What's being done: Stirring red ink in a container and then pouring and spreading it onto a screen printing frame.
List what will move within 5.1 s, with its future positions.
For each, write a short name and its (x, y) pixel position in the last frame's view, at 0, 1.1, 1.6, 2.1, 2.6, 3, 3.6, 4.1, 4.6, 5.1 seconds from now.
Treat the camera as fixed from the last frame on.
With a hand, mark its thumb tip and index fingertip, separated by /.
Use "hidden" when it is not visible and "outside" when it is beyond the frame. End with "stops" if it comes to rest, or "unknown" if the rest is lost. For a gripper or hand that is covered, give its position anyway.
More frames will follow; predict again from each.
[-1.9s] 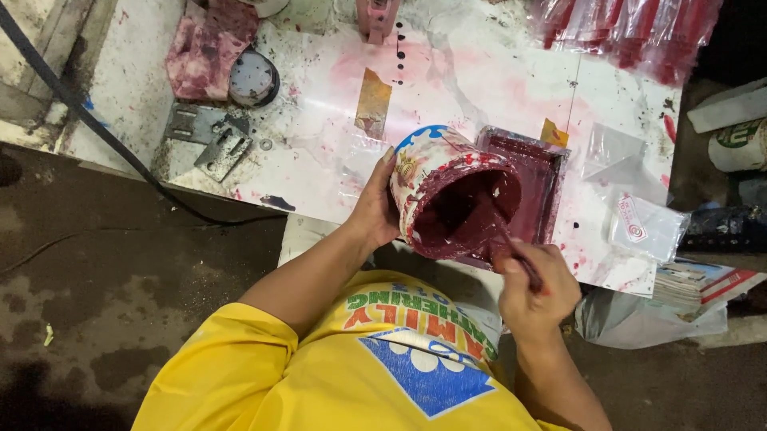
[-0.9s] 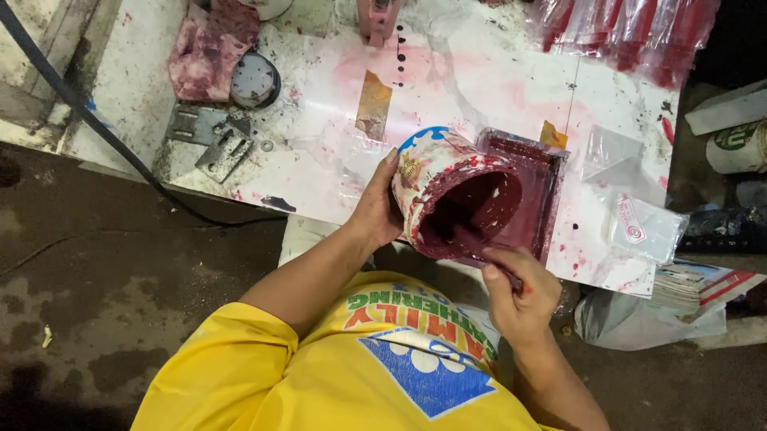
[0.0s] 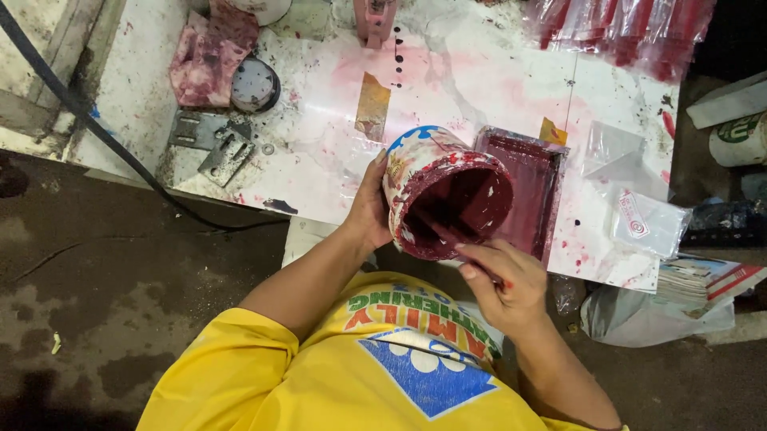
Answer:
ink-coated stirring stick: (463, 245) (491, 247) (481, 252) (503, 241) (493, 250) (501, 246) (484, 252) (492, 249) (506, 241) (489, 252)
right hand: (462, 267)/(457, 250) (502, 262)/(497, 252) (492, 262)/(486, 254) (504, 253)/(502, 243) (506, 275)/(503, 260) (502, 266)/(504, 250) (499, 268)/(491, 258) (490, 259)/(488, 251) (510, 254)/(507, 241) (505, 265)/(496, 257)

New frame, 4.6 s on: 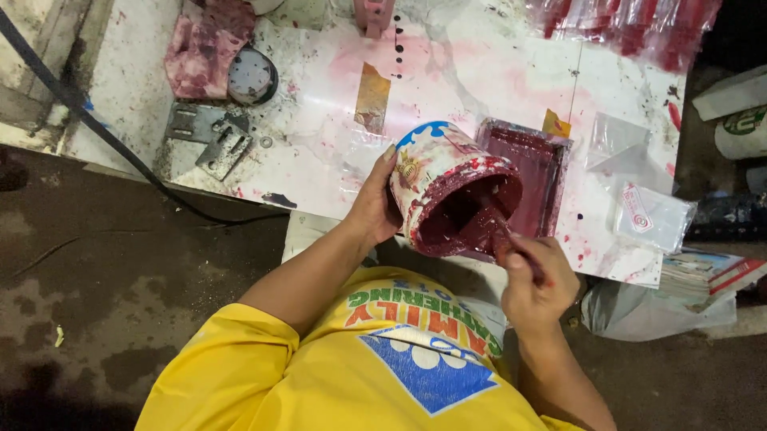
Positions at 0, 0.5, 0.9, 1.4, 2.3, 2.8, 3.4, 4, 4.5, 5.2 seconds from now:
ink-stained white plastic tub: (454, 188) (455, 188) (457, 189) (457, 189) (440, 187) (444, 194) (460, 210) (480, 210) (476, 202) (469, 197)
ink-coated stirring stick: (509, 237) (491, 248) (510, 239) (496, 250) (483, 247) (453, 255) (506, 279) (523, 283) (534, 258) (504, 264)
left hand: (397, 147)/(427, 155) (398, 149)/(424, 155) (400, 149)/(426, 155) (398, 149)/(427, 156) (376, 149)/(416, 157) (384, 153)/(422, 159) (401, 165)/(436, 173) (428, 165)/(454, 174) (424, 156)/(451, 169) (415, 154)/(442, 166)
right hand: (513, 250)/(511, 237) (507, 261)/(499, 253) (508, 255)/(509, 241) (518, 263)/(506, 253) (502, 266)/(493, 251) (458, 282)/(453, 265) (512, 305)/(510, 287) (522, 288)/(516, 279) (542, 281)/(533, 266) (518, 281)/(507, 270)

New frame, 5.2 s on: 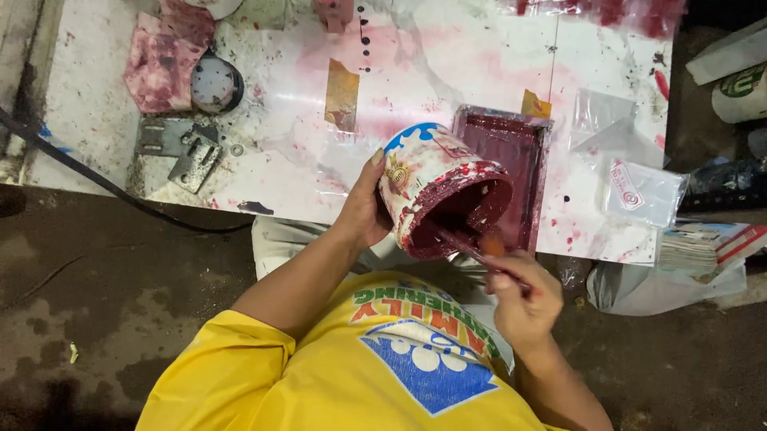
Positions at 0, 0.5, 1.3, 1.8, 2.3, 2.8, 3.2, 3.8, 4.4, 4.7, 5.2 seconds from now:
ink-coated stirring stick: (482, 256) (492, 244) (497, 243) (482, 252) (485, 250) (492, 249) (492, 243) (480, 252) (481, 252) (479, 252) (486, 248)
left hand: (383, 151)/(416, 160) (381, 149)/(413, 157) (378, 150)/(411, 156) (377, 150)/(410, 156) (376, 151)/(409, 156) (367, 152)/(404, 150) (373, 152)/(408, 156) stops
right hand: (495, 273)/(486, 262) (496, 254)/(492, 244) (505, 259)/(500, 247) (498, 266)/(488, 255) (492, 256)/(487, 250) (528, 286)/(520, 266) (501, 272)/(500, 252) (494, 266)/(487, 254) (496, 266)/(487, 255) (497, 267)/(486, 258) (491, 256)/(485, 249)

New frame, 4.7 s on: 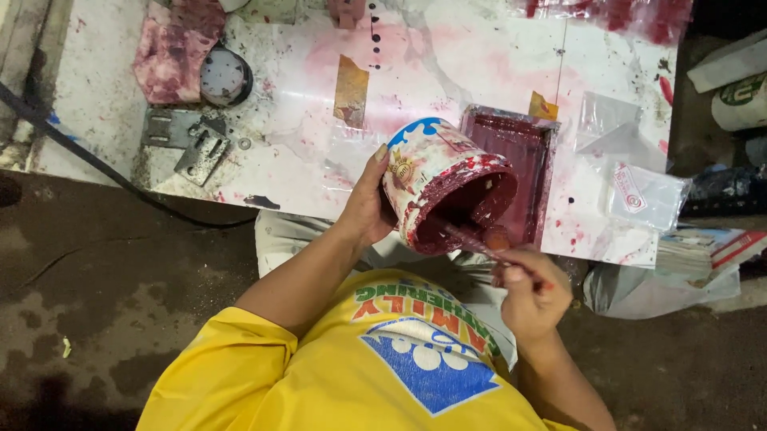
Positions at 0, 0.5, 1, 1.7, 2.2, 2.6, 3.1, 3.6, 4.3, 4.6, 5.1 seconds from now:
ink-coated stirring stick: (487, 250) (494, 246) (508, 242) (493, 251) (500, 245) (495, 243) (481, 253) (497, 242) (483, 256) (487, 256) (497, 247)
right hand: (506, 265)/(494, 256) (499, 254)/(493, 248) (514, 250)/(509, 240) (496, 263)/(490, 256) (506, 278)/(507, 255) (513, 268)/(504, 252) (489, 270)/(479, 260) (501, 257)/(497, 246) (498, 271)/(488, 261) (507, 268)/(494, 261) (499, 259)/(494, 250)

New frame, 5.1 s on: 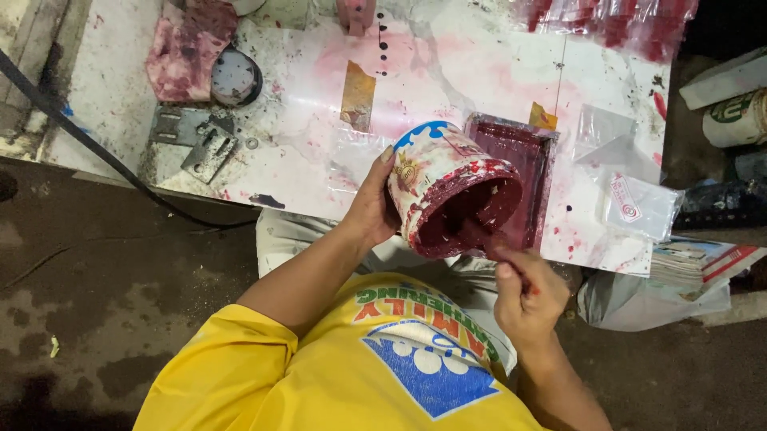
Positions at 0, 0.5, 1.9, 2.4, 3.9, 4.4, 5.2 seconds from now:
ink-coated stirring stick: (499, 248) (502, 244) (503, 235) (483, 249) (491, 250) (515, 247) (513, 242)
right hand: (501, 260)/(495, 252) (522, 267)/(514, 253) (509, 255)/(502, 237) (492, 270)/(482, 253) (503, 261)/(494, 252) (520, 256)/(517, 247) (513, 256)/(511, 246)

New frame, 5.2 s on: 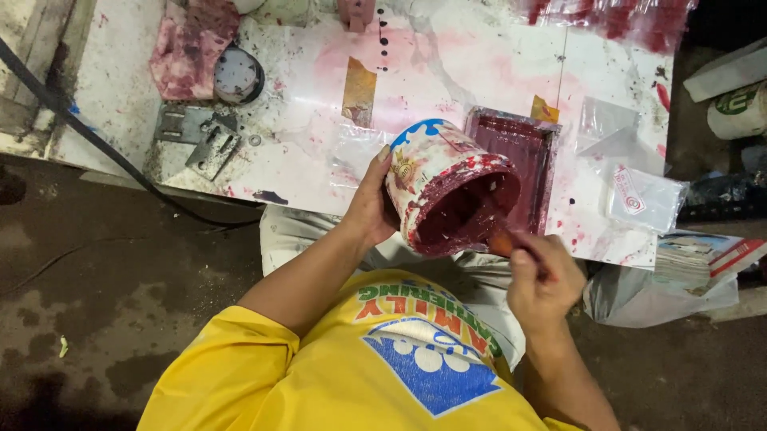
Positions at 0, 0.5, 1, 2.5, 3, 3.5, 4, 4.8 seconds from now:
ink-coated stirring stick: (515, 235) (503, 246) (501, 247) (502, 247) (512, 238) (495, 251) (513, 243) (498, 249)
right hand: (515, 249)/(513, 238) (522, 257)/(510, 246) (503, 256)/(496, 246) (505, 261)/(501, 250) (519, 260)/(516, 247) (506, 261)/(495, 253) (521, 267)/(519, 253) (494, 256)/(489, 244)

